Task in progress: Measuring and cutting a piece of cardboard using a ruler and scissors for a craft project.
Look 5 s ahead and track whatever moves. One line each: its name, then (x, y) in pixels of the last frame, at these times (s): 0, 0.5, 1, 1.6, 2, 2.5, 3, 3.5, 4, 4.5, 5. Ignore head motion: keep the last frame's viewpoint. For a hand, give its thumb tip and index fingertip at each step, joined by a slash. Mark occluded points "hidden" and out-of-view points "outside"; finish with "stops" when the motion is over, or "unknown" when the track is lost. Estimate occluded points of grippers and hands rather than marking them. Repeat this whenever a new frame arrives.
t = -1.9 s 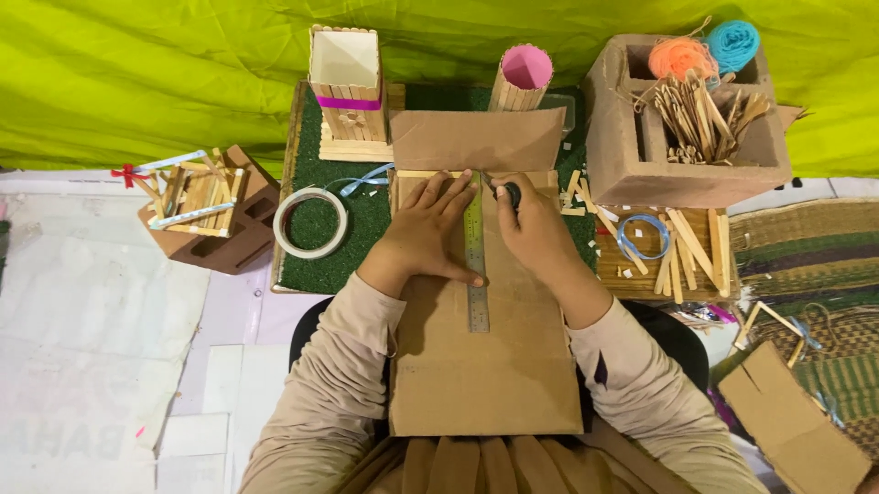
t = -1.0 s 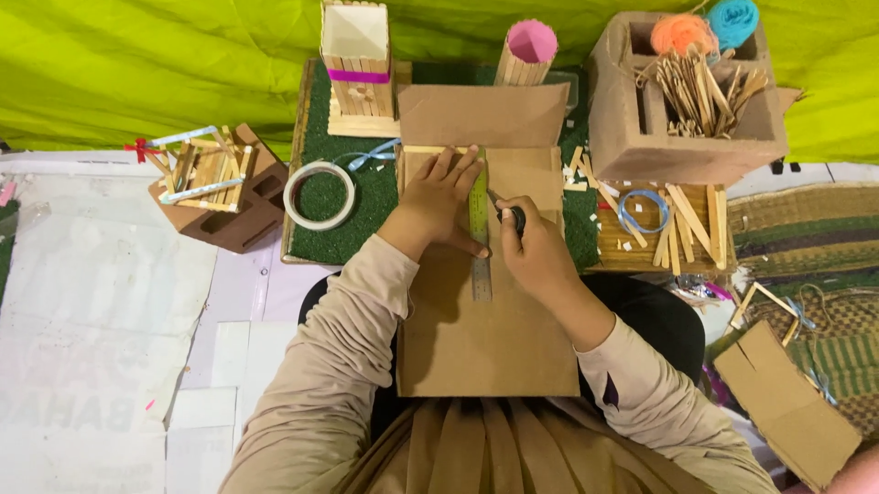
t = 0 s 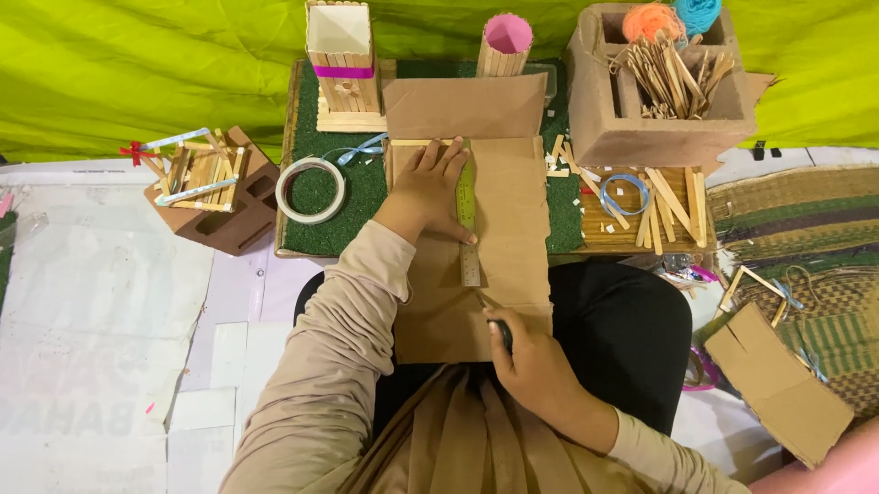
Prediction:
large cardboard sheet: (468, 226) (468, 226) (470, 223) (483, 228) (484, 234) (484, 233) (484, 232) (488, 217) (509, 193) (507, 273) (477, 118)
metal ruler: (467, 213) (466, 209) (462, 202) (338, 183) (342, 176) (329, 151) stops
black and green scissors: (497, 324) (564, 287) (565, 285) (585, 286) (591, 286) (591, 281) (591, 272) (601, 270) (678, 277) (662, 246) (632, 257)
wooden popsicle stick: (423, 143) (423, 143) (423, 143) (423, 143) (423, 143) (437, 147) (440, 156) (357, 141) (368, 152) (389, 172) hidden
left hand: (467, 243)/(462, 149) (453, 221)/(467, 139) (466, 191)/(437, 181) (336, 168)/(321, 168) (344, 165)/(319, 149) (422, 165)/(416, 149) (422, 166)/(413, 154) (353, 168)/(346, 165) (366, 173)/(360, 172) (486, 298)/(485, 215) (354, 210)/(334, 228)
right hand: (495, 335)/(494, 314) (554, 308)/(550, 288) (539, 284)/(561, 274) (551, 286)/(574, 270) (557, 287)/(582, 272) (559, 287)/(582, 269) (555, 284)/(584, 264) (563, 289)/(597, 280) (628, 303)/(676, 289) (732, 278)/(692, 279) unknown

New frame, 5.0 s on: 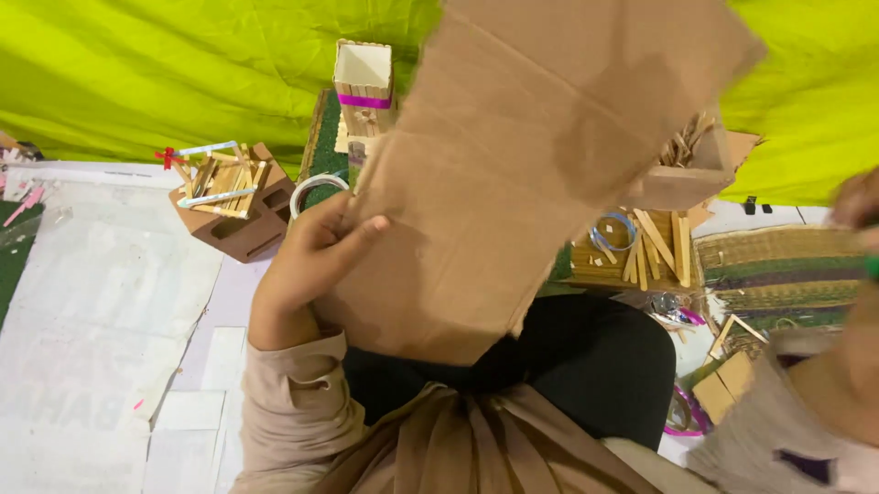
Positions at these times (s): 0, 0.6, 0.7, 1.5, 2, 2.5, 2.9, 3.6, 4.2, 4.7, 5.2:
large cardboard sheet: (501, 158) (420, 162) (420, 162) (335, 154) (389, 161) (381, 172) (385, 173) (401, 176) (408, 181) (418, 181) (417, 182)
black and green scissors: (637, 294) (610, 304) (609, 302) (502, 332) (515, 333) (519, 333) (518, 333) (533, 334) (539, 333) stops
left hand: (386, 229)/(366, 243) (345, 216)/(347, 224) (346, 215)/(347, 219) (422, 245)/(399, 227) (454, 262)/(434, 237) (460, 270)/(449, 247) (462, 273)/(451, 249) (475, 283)/(465, 255) (482, 286)/(469, 260) (481, 291)/(472, 260) (481, 298)/(471, 266)

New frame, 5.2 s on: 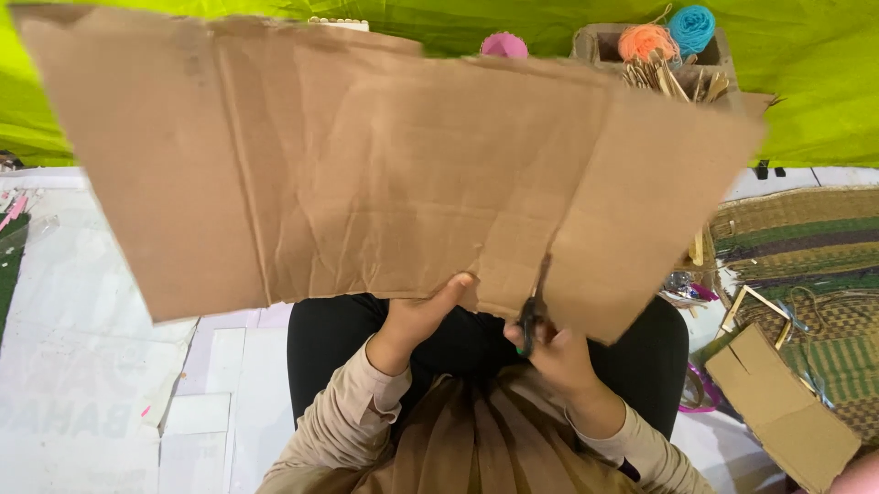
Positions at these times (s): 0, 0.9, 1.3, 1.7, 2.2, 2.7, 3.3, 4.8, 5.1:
large cardboard sheet: (391, 172) (421, 178) (422, 180) (408, 182) (403, 184) (413, 185) (399, 172) (335, 187) (352, 192)
black and green scissors: (532, 312) (546, 310) (548, 310) (551, 307) (560, 305) (564, 304) (539, 325) (550, 308) (564, 306)
left hand: (467, 286)/(454, 254) (474, 295)/(465, 262) (478, 298)/(468, 271) (481, 304)/(468, 274) (484, 309)/(472, 273) (491, 313)/(476, 274) (465, 294)/(449, 263) (447, 299)/(433, 265) (461, 314)/(449, 278)
right hand: (505, 329)/(515, 304) (531, 322)/(520, 280) (515, 326)/(529, 289) (513, 329)/(530, 285) (542, 401)/(556, 353) (525, 342)/(539, 275) (527, 342)/(516, 277) (552, 349)/(541, 304) (538, 323)/(550, 273)

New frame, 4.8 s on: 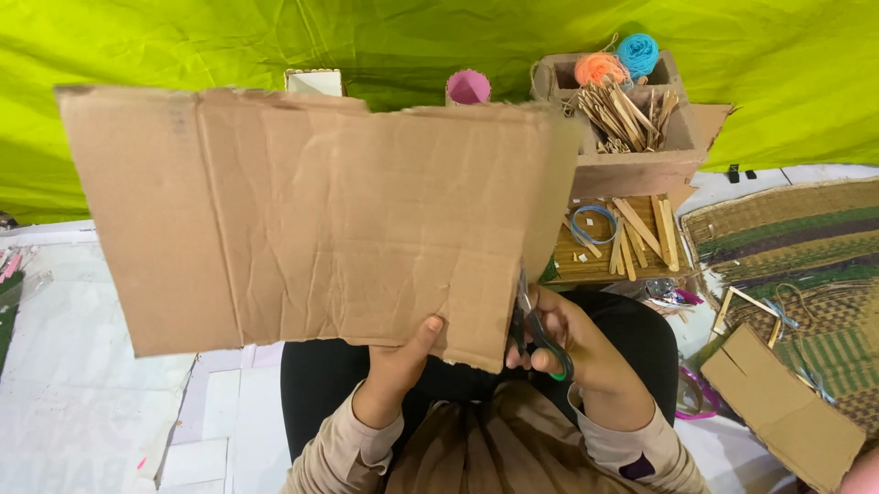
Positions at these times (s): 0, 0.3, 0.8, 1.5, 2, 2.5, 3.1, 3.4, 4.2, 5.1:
large cardboard sheet: (319, 226) (336, 229) (335, 224) (326, 231) (330, 229) (349, 228) (343, 228) (326, 229) (329, 223) (330, 218)
black and green scissors: (530, 327) (543, 323) (538, 324) (542, 319) (542, 315) (552, 313) (539, 305) (539, 301) (537, 294) (552, 281)
left hand: (436, 325)/(419, 292) (450, 338)/(437, 304) (448, 344)/(439, 311) (450, 349)/(441, 315) (452, 349)/(442, 317) (455, 349)/(447, 320) (446, 346)/(439, 317) (438, 349)/(430, 323) (432, 351)/(426, 322) (423, 356)/(421, 331)
right hand: (534, 366)/(523, 323) (519, 342)/(527, 292) (511, 342)/(539, 302) (512, 336)/(564, 305) (508, 329)/(562, 311) (529, 323)/(569, 299) (509, 313)/(562, 302) (514, 308)/(557, 293) (512, 305)/(553, 290) (533, 292)/(556, 276)

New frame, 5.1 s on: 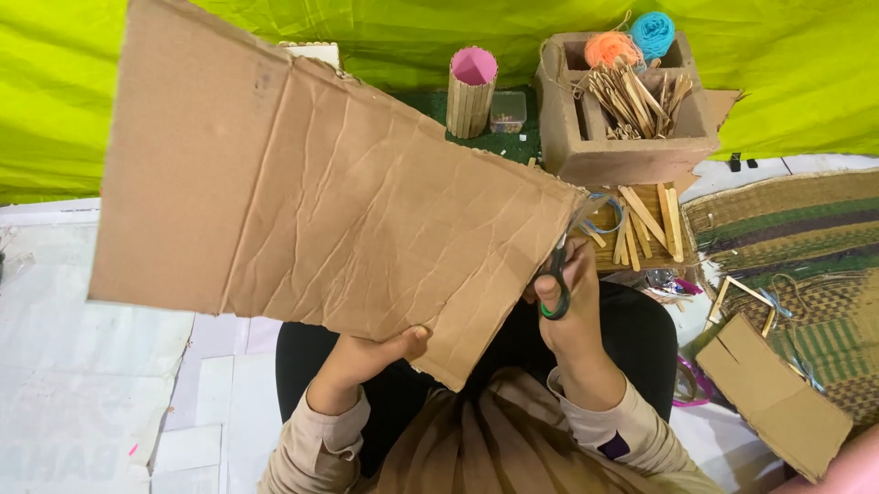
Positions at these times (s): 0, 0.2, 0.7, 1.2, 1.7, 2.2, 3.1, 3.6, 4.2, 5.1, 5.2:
large cardboard sheet: (327, 199) (322, 198) (343, 199) (285, 175) (366, 148) (399, 133) (416, 144) (409, 137) (404, 126) (393, 132) (392, 133)
black and green scissors: (558, 268) (544, 262) (551, 248) (536, 311) (544, 315) (847, 351) (837, 332) (560, 302) (547, 313) stops
small rectangular cardboard flap: hidden hidden (517, 296) (508, 353) (508, 348) (701, 329) (706, 340) stops
left hand: (422, 342)/(420, 317) (419, 340)/(417, 312) (398, 337)/(401, 309) (358, 319)/(335, 270) (323, 257)/(320, 225) (361, 236)/(358, 214) (360, 233)/(354, 211) (368, 231)/(353, 212) (370, 227)/(357, 203) stops
right hand: (539, 279)/(561, 262) (523, 267)/(555, 261) (536, 234)/(541, 217) (533, 313)/(523, 283) (535, 329)/(548, 291) (797, 339)/(822, 328) (806, 310)/(864, 310) (529, 319)/(561, 257) (520, 325)/(540, 290) stops

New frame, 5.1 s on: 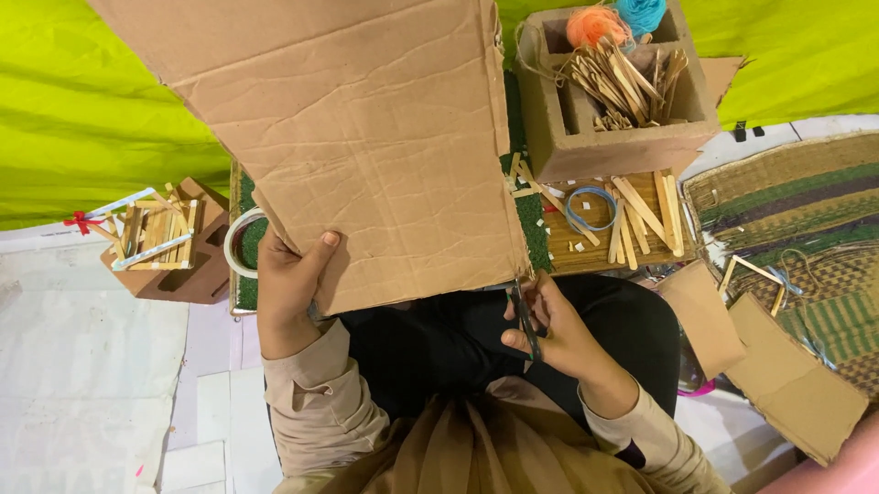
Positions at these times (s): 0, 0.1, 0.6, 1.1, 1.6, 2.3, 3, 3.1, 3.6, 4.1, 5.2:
large cardboard sheet: (350, 137) (349, 138) (347, 140) (355, 143) (375, 147) (383, 153) (394, 157) (395, 158) (411, 164) (407, 166) (435, 174)
black and green scissors: (525, 320) (527, 321) (523, 321) (525, 321) (529, 327) (533, 329) (537, 329) (536, 329) (543, 331) (537, 328) (555, 315)
left hand: (334, 238)/(317, 221) (334, 238)/(317, 223) (334, 239)/(314, 224) (343, 250)/(325, 232) (353, 255)/(337, 235) (360, 260)/(345, 244) (364, 266)/(348, 248) (363, 266)/(347, 247) (366, 276)/(356, 252) (366, 278)/(360, 254) (368, 281)/(367, 257)
right hand: (498, 335)/(515, 296) (500, 333)/(517, 296) (499, 332)/(516, 304) (498, 333)/(518, 304) (495, 333)/(521, 310) (491, 336)/(527, 304) (496, 354)/(530, 310) (500, 354)/(535, 314) (501, 358)/(534, 313) (506, 349)/(542, 320) (520, 341)/(538, 269)

